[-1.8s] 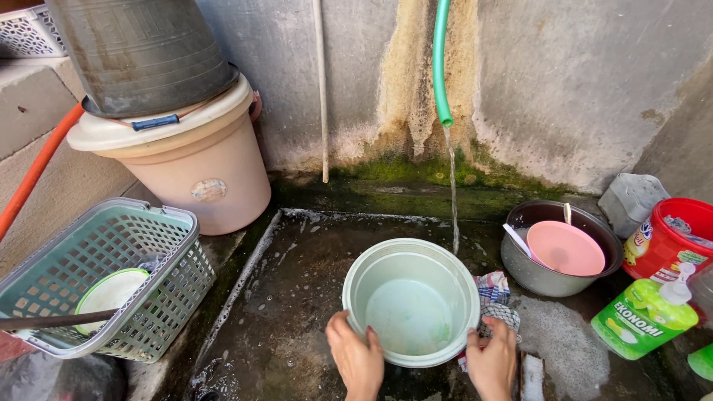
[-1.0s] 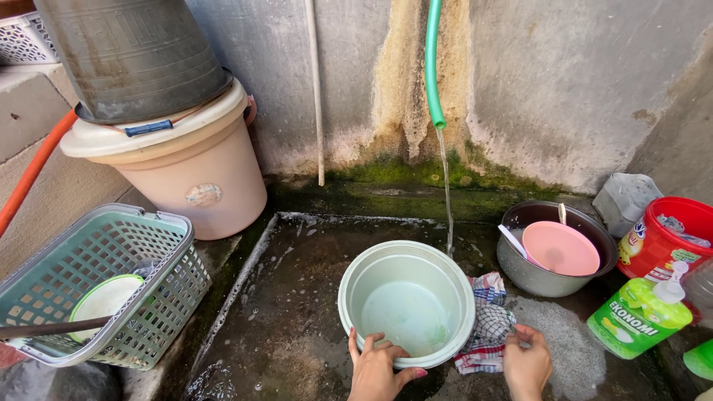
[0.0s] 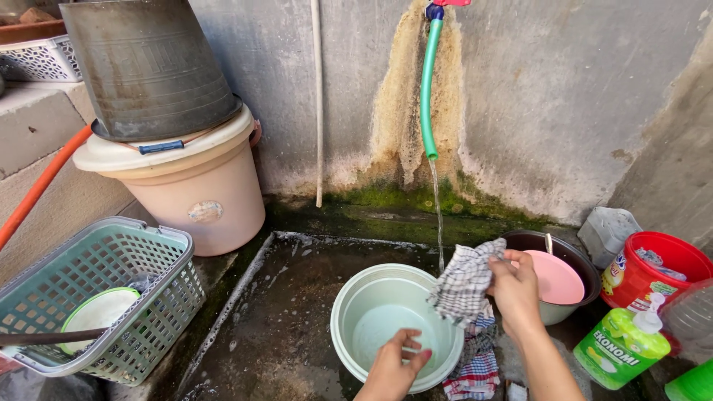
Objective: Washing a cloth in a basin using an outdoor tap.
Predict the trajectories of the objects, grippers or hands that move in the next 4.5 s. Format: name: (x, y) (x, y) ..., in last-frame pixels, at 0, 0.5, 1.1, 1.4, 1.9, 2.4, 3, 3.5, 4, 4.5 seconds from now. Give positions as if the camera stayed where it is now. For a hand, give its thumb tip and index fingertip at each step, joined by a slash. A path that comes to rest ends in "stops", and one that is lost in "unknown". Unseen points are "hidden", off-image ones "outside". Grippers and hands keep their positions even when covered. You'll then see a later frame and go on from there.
black-and-white checkered cloth: (465, 282) (438, 273) (430, 271) (428, 276) (422, 278) (426, 278) (431, 276) (430, 281) (435, 275) (432, 272)
left hand: (428, 353)/(420, 336) (423, 273)/(415, 263) (421, 272)/(409, 276) (420, 260)/(434, 260) (409, 259)/(423, 267) (417, 256)/(425, 257) (411, 250)/(406, 258) (422, 244)/(422, 245) (433, 267)/(427, 250) (418, 253)/(416, 252)
right hand: (493, 260)/(501, 255) (448, 264)/(444, 258) (431, 251)/(435, 246) (421, 251)/(426, 263) (428, 256)/(423, 250) (429, 267)/(431, 269) (445, 264)/(448, 259) (430, 263)/(433, 255) (441, 246)/(437, 244) (441, 237)/(436, 236)

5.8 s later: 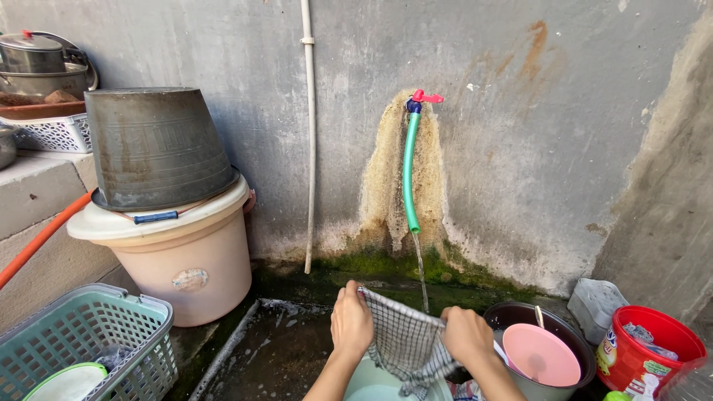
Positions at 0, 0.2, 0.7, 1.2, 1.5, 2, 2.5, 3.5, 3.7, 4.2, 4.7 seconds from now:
black-and-white checkered cloth: (404, 340) (398, 332) (412, 345) (417, 336) (418, 341) (419, 329) (407, 330) (415, 348) (411, 346) (421, 344) (417, 323)
left hand: (356, 293)/(358, 288) (364, 290)/(361, 292) (418, 304)/(422, 304) (420, 339)/(405, 304) (419, 315)/(422, 315) (399, 319)/(404, 320) (398, 327)/(414, 327) (398, 311)/(419, 322) (389, 339)/(404, 344) (390, 381)/(388, 386) (404, 327)/(426, 329)
right hand: (455, 328)/(445, 319) (452, 317)/(456, 303) (415, 319)/(417, 296) (430, 311)/(415, 298) (427, 304)/(421, 293) (423, 299)/(418, 294) (399, 295)/(405, 296) (402, 311)/(410, 319) (404, 321)/(412, 311) (413, 321)/(419, 305) (415, 326)/(408, 314)

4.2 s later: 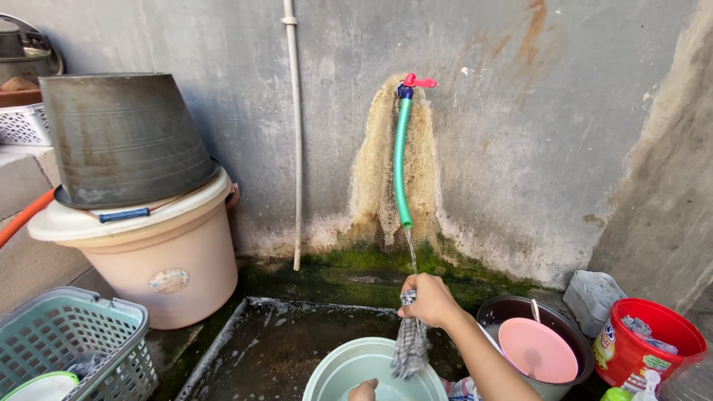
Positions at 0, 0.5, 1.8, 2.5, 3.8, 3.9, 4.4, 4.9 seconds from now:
black-and-white checkered cloth: (410, 340) (406, 318) (415, 314) (403, 306) (413, 322) (413, 327) (416, 334) (410, 330)
left hand: (378, 375)/(376, 380) (393, 321)/(415, 323) (384, 326)/(393, 323) (404, 298)/(405, 293) (406, 306)/(387, 299) (411, 313)/(405, 318) (413, 322)/(414, 314) (403, 331)/(400, 328)
right hand: (401, 316)/(408, 299) (404, 321)/(397, 308) (431, 277)/(414, 270) (418, 273)/(416, 263) (412, 294)/(407, 291) (414, 299)/(407, 297) (404, 299)/(406, 308) (402, 303)/(404, 323)

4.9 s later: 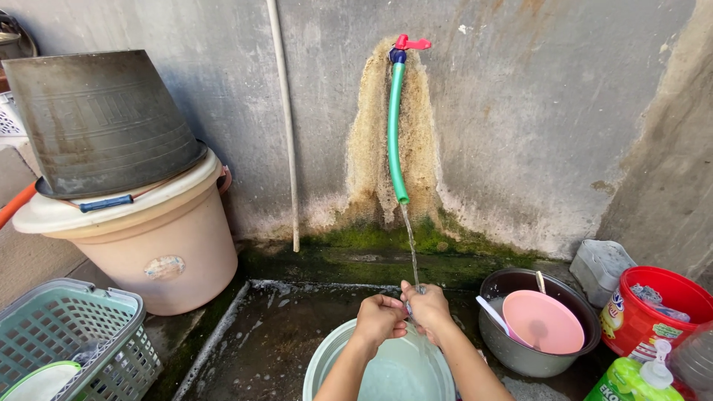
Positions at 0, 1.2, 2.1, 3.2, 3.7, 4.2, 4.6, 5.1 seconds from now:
black-and-white checkered cloth: (411, 309) (418, 322) (414, 322) (407, 338) (395, 311) (381, 282) (395, 236) (391, 278)
pink-red tap handle: (412, 43) (412, 43) (412, 43) (412, 43) (412, 43) (412, 43) (399, 45) (399, 50)
left hand: (405, 310)/(401, 306) (397, 315)/(414, 314) (398, 311)/(416, 313) (405, 331)/(410, 325) unknown
right hand: (403, 282)/(405, 302) (398, 305)/(405, 323) (401, 306)/(412, 318) (421, 313)/(416, 310) (432, 181)/(432, 184) (441, 60)/(449, 43) (427, 43)/(434, 38) (423, 45)/(431, 45)

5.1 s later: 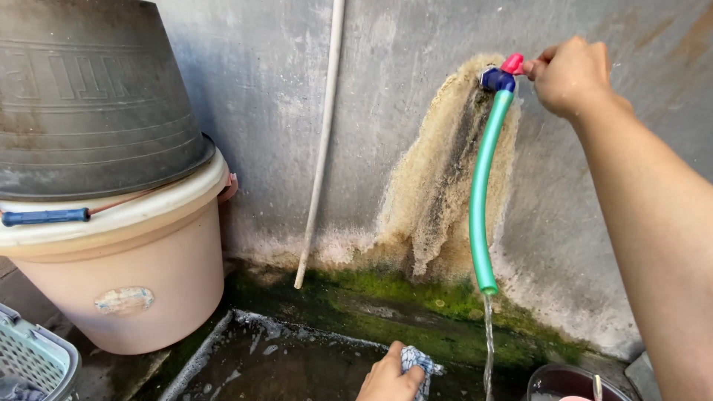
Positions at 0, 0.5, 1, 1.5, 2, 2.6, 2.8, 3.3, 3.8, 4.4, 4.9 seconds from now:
black-and-white checkered cloth: (418, 368) (427, 378) outside outside outside outside outside outside outside outside outside
pink-red tap handle: (516, 66) (512, 64) (535, 46) (535, 46) (535, 46) (535, 46) (535, 46) (535, 46) hidden hidden hidden
left hand: (416, 366)/(392, 345) (425, 380)/(400, 358) outside outside outside outside outside outside outside outside outside
right hand: (527, 63)/(535, 65) (522, 62)/(530, 65) (522, 236)/(521, 234) outside outside outside outside outside outside outside outside

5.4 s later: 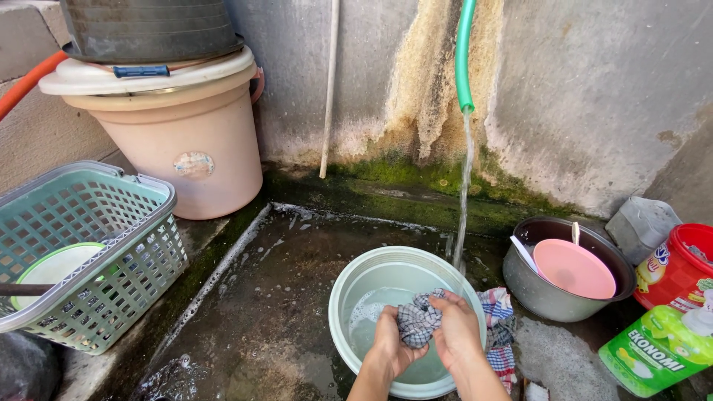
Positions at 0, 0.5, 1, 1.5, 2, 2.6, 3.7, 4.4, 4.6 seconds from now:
black-and-white checkered cloth: (419, 320) (424, 331) (441, 312) (431, 318) (434, 323) (429, 334) (432, 357) stops
left hand: (398, 309)/(418, 314) (413, 307)/(426, 322) (423, 309)/(441, 320) (404, 298)/(443, 316) (417, 311)/(435, 319) (425, 316)/(435, 322) (411, 307)/(416, 308) (437, 349)/(436, 345) (436, 348)/(437, 343)
right hand: (435, 298)/(439, 290) (425, 310)/(424, 314) (433, 312)/(428, 310) (425, 319)/(431, 308) (433, 306)/(433, 305) (441, 309)/(429, 316) (486, 324)/(480, 311) (456, 390)/(465, 351) (480, 368)/(482, 352)

